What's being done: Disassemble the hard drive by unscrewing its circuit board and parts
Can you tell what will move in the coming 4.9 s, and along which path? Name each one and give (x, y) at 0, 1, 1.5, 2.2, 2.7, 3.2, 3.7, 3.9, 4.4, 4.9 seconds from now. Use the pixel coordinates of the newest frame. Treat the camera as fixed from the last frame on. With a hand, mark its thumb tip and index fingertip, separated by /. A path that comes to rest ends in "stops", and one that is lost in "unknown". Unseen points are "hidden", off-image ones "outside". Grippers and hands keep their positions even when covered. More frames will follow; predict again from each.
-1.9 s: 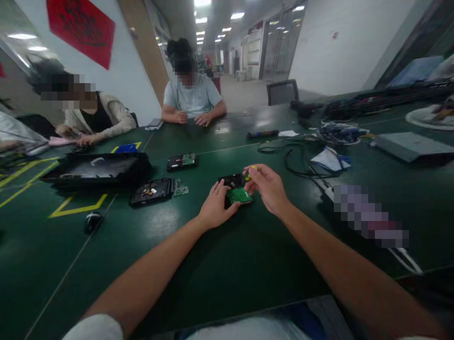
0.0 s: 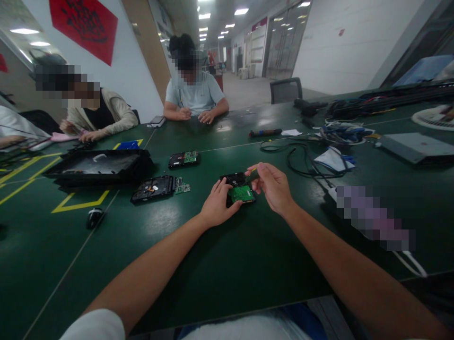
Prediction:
right hand: (258, 164)/(249, 171) (251, 166)/(242, 164) (236, 175)/(244, 157) (243, 179)/(241, 159) (245, 176)/(243, 158) (247, 177)/(245, 156) (247, 178)/(245, 158) stops

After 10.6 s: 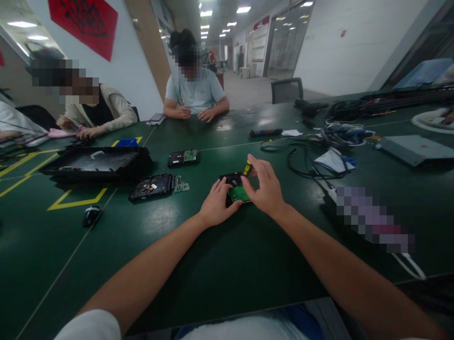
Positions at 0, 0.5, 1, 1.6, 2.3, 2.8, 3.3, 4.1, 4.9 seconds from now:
right hand: (245, 178)/(246, 154) (244, 176)/(247, 154) (246, 177)/(247, 154) (247, 177)/(248, 154) (248, 176)/(250, 153) (247, 176)/(249, 154) (246, 176)/(248, 155) (256, 176)/(254, 175) (255, 179)/(252, 179)

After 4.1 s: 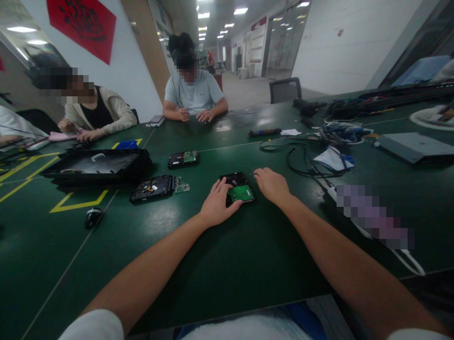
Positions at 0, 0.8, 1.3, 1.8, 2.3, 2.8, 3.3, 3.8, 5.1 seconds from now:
yellow and black screwdriver: hidden hidden hidden hidden (260, 181) (258, 183) (258, 182) (258, 182) (270, 163)
left hand: (241, 201)/(233, 189) (241, 202)/(233, 189) (240, 202)/(233, 188) (241, 201)/(233, 188) (229, 189)/(233, 187) (241, 200)/(234, 188) (241, 200)/(234, 188) unknown
right hand: (256, 176)/(254, 174) (254, 179)/(252, 179) (252, 181)/(251, 183) (254, 181)/(253, 184) (250, 181)/(250, 183) (249, 184)/(248, 186) (249, 184)/(249, 186) (248, 183)/(248, 186) (265, 163)/(264, 155)

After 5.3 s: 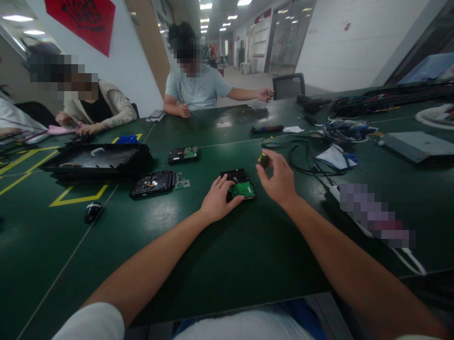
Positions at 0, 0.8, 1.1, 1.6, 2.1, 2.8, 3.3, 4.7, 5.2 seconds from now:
right hand: (260, 165)/(259, 150) (256, 175)/(262, 150) (254, 177)/(258, 150) (255, 177)/(257, 149) (261, 169)/(264, 145) (256, 169)/(263, 148) stops

